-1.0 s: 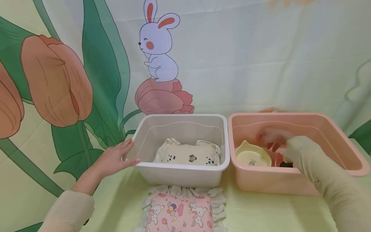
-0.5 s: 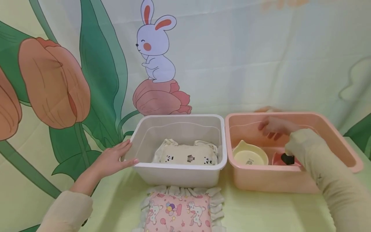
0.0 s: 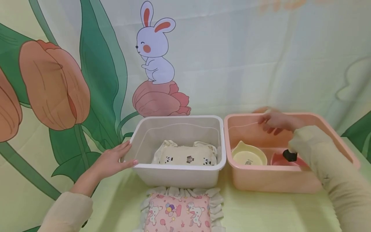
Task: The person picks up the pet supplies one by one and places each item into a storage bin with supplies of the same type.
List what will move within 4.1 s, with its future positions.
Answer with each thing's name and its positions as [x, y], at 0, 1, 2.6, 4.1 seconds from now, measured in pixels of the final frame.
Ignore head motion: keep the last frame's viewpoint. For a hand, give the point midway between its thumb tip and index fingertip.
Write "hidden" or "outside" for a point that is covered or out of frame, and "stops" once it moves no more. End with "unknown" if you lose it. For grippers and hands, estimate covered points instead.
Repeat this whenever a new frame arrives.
right hand: [248, 125] [244, 126] [226, 158] [218, 174]

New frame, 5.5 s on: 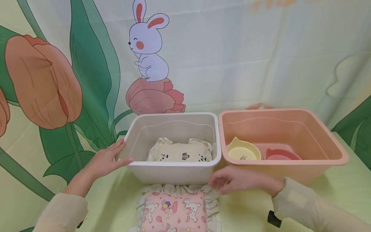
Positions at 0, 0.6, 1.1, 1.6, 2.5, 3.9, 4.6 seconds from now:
right hand: [206, 182] [203, 184] [202, 185] [201, 187] [197, 187] [187, 193] [186, 197]

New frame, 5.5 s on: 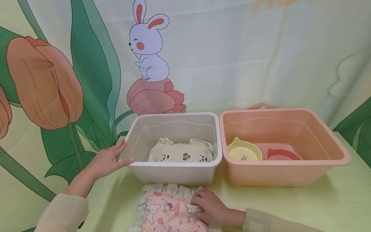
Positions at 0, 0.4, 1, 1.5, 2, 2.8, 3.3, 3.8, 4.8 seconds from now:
pink bunny-print pillow with white ruffles: [174, 214] [175, 214] [178, 217] [178, 217] [178, 215] [179, 208] [180, 197] [182, 183] [183, 161]
right hand: [188, 201] [189, 201] [192, 202] [194, 201] [193, 197] [193, 185] [195, 173] [196, 161] [198, 143]

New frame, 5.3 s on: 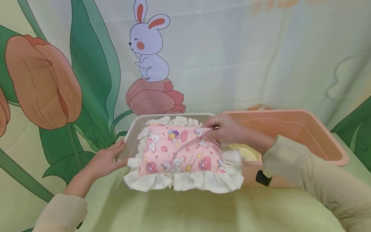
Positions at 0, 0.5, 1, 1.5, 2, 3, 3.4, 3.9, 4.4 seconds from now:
pink bunny-print pillow with white ruffles: [181, 151] [178, 141] [177, 135] [176, 132] [173, 130] [169, 132] stops
right hand: [196, 135] [193, 127] [192, 123] [189, 120] [185, 119] [179, 121] stops

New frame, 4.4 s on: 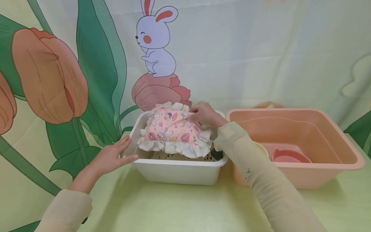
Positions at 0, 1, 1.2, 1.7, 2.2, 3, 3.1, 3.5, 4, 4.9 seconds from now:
pink bunny-print pillow with white ruffles: [174, 128] [177, 144] [177, 144] [178, 145] stops
right hand: [184, 118] [183, 131] [183, 131] [185, 132] [187, 134] [189, 135] [189, 134] [188, 126] [191, 122] [207, 122]

